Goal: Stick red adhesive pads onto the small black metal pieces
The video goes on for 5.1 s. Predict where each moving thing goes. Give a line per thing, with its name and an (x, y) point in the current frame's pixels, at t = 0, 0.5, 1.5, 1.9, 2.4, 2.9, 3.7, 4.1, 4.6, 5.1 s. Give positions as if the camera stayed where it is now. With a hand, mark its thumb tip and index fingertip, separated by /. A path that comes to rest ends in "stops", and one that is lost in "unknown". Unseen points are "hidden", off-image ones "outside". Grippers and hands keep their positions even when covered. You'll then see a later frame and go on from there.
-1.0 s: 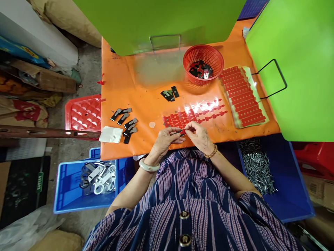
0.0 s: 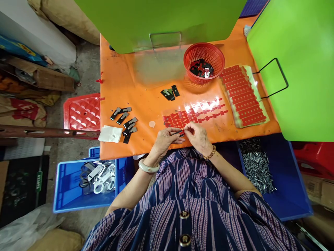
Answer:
small black metal piece: (167, 93) (167, 93) (167, 93) (167, 93) (167, 93) (167, 93) (167, 93) (166, 91) (172, 87) (168, 125)
left hand: (182, 135)/(181, 131) (182, 133)/(181, 131) (181, 134)/(179, 132) (180, 136)/(180, 132) (182, 133)/(179, 133) (179, 133)/(178, 132) (178, 138)/(179, 131) (179, 141)/(180, 134) (179, 141)/(180, 134) (172, 125)/(171, 125)
right hand: (186, 130)/(186, 133) (185, 130)/(185, 132) (185, 127)/(183, 132) (183, 128)/(184, 134) (182, 131)/(185, 133) (181, 131)/(184, 133) (181, 87)/(184, 87) (169, 95)/(166, 93) (173, 90)/(175, 88) (173, 121)/(176, 120)

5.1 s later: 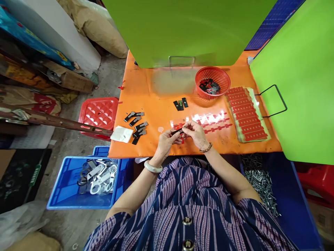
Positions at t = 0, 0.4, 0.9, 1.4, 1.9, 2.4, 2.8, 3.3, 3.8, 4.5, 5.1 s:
small black metal piece: (177, 131) (177, 129) (177, 130) (177, 127) (177, 127) (177, 127) (183, 135) (184, 138) (186, 139) stops
red adhesive pad: hidden hidden hidden (180, 141) (180, 141) (181, 146) (189, 138) stops
left hand: (181, 132)/(179, 132) (176, 127)/(176, 130) (177, 128)/(176, 130) (176, 129)/(177, 128) (175, 129)/(177, 126) (176, 128)/(177, 126) (181, 134)/(181, 135) (184, 139)/(185, 137) (184, 139)/(187, 138) stops
right hand: (182, 128)/(184, 128) (185, 141)/(182, 141) (184, 141)/(183, 143) (184, 143)/(183, 143) (183, 143)/(181, 142) (183, 147)/(185, 148) (191, 139)/(194, 140) stops

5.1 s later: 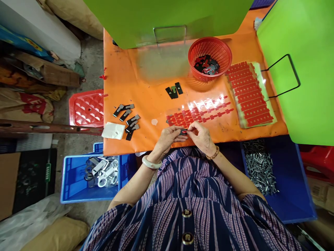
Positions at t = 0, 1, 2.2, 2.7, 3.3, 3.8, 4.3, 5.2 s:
small black metal piece: (182, 131) (178, 128) (178, 129) (179, 129) (178, 129) (178, 129) stops
left hand: (182, 130)/(184, 129) (182, 129)/(181, 126) (183, 130)/(181, 127) (184, 130)/(181, 129) (184, 129)/(181, 129) (183, 129)/(181, 128) (177, 129)/(174, 128) (178, 130)/(175, 128)
right hand: (188, 131)/(190, 133) (187, 131)/(187, 133) (189, 128)/(189, 120) (189, 129)/(188, 121) (189, 128)/(188, 121) (187, 127)/(186, 122) (193, 121)/(190, 122) (182, 127)/(182, 128)

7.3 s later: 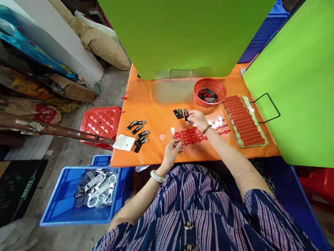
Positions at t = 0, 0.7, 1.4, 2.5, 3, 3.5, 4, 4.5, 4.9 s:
small black metal piece: (186, 114) (170, 136) (170, 130) (171, 131) (170, 132) (170, 131) (170, 131) (169, 130) (178, 141)
red adhesive pad: hidden hidden hidden hidden hidden (177, 138) (178, 139) (177, 146) (186, 141)
left hand: (183, 141)/(182, 141) (172, 134)/(170, 138) (170, 130)/(170, 131) (170, 131)/(170, 131) (170, 131)/(170, 132) (171, 131)/(170, 131) (170, 131)/(170, 131) (169, 129)/(169, 130) (179, 143)/(178, 139)
right hand: (188, 119)/(188, 117) (190, 136)/(190, 137) (180, 135)/(179, 137) (180, 136)/(178, 137) (182, 137)/(179, 137) (179, 139)/(179, 140) (180, 140)/(181, 141) (177, 146)/(179, 147) (189, 141)/(192, 141)

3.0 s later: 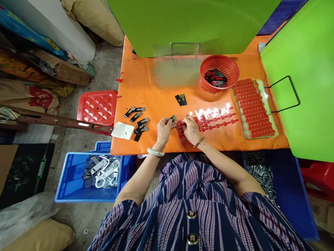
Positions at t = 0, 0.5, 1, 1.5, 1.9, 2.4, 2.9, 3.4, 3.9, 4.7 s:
small black metal piece: (172, 120) (172, 120) (171, 119) (171, 118) (180, 131) (188, 138) (189, 137) (189, 137) (188, 136) (185, 133)
red adhesive pad: hidden (178, 127) (180, 128) (179, 136) (189, 131) (191, 138) (191, 138) (191, 138) (191, 137) (189, 133)
left hand: (172, 120)/(172, 120) (172, 119)/(172, 120) (172, 119)/(171, 119) (171, 117)/(170, 118) (181, 133)/(180, 129) (190, 141)/(191, 136) (191, 142)/(192, 136) (190, 142)/(192, 136) (192, 140)/(192, 136) (189, 135)/(188, 131)
right hand: (184, 126)/(181, 126) (181, 128)/(181, 130) (182, 130)/(184, 131) (179, 136)/(181, 137) (192, 131)/(196, 132) (195, 138)/(198, 139) (195, 138)/(198, 140) (195, 138)/(197, 139) (194, 137)/(196, 139) (193, 134)/(193, 136)

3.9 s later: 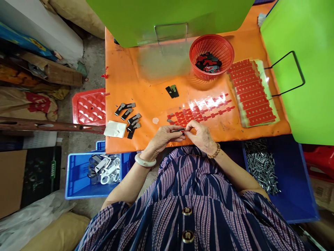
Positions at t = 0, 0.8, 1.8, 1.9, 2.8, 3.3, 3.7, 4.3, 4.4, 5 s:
small black metal piece: (180, 130) (175, 127) (176, 128) (176, 128) (176, 128) (177, 129) (192, 72) hidden hidden hidden
small black metal piece: (175, 91) (175, 91) (175, 91) (175, 91) (175, 91) (175, 91) (175, 91) (175, 90) (175, 90) (174, 121)
red adhesive pad: (183, 130) (180, 127) (181, 128) (181, 128) (179, 127) (180, 129) (197, 75) hidden hidden hidden
left hand: (183, 133)/(184, 130) (180, 129)/(180, 124) (180, 130)/(180, 126) (180, 130)/(180, 126) (179, 130)/(178, 126) (180, 130)/(178, 127) (175, 125)/(174, 122) (175, 128)/(174, 125) (175, 128)/(174, 125) (173, 122)/(172, 122)
right hand: (186, 131)/(188, 133) (184, 128)/(184, 130) (185, 127)/(188, 120) (185, 127)/(188, 120) (181, 125)/(183, 126) (181, 128)/(183, 128) (199, 78)/(202, 81) (176, 91)/(174, 89) (177, 91)/(175, 87) (176, 117)/(183, 116)

